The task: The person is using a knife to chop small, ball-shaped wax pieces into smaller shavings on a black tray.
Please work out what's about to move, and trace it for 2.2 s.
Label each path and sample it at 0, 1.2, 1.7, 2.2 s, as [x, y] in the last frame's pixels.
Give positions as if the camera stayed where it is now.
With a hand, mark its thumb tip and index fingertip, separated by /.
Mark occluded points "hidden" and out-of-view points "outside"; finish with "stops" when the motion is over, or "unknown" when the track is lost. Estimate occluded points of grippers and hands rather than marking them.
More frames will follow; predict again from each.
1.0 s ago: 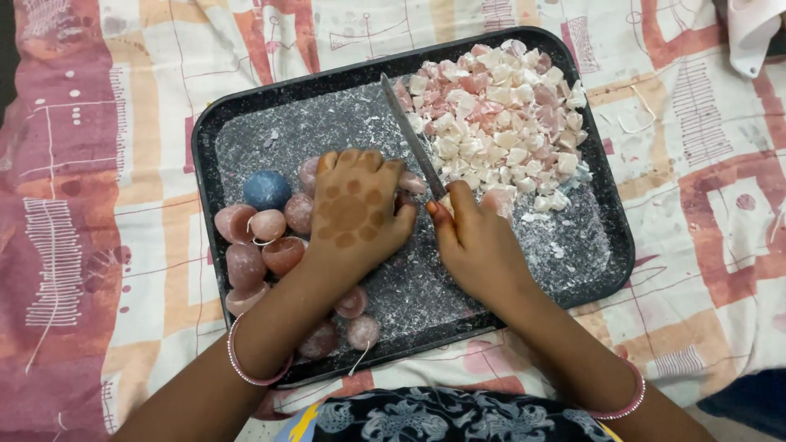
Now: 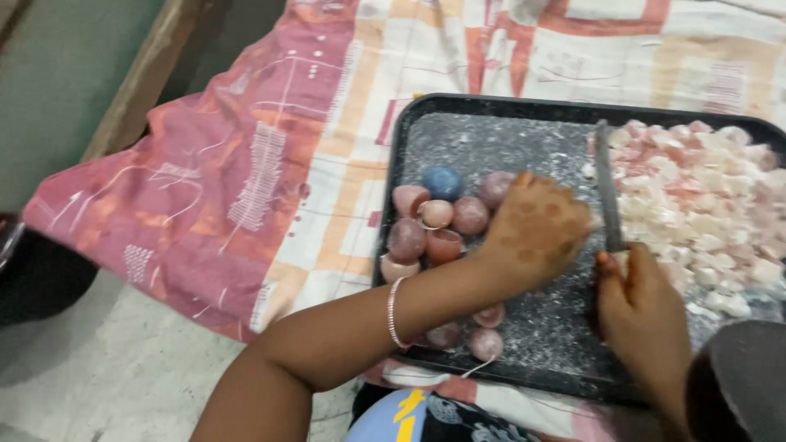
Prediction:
knife with pale handle: [610, 216] hidden hidden [682, 198]
left hand: [581, 223]/[572, 220] [600, 219]/[592, 222] [586, 215]/[582, 218] [574, 213]/[572, 212]

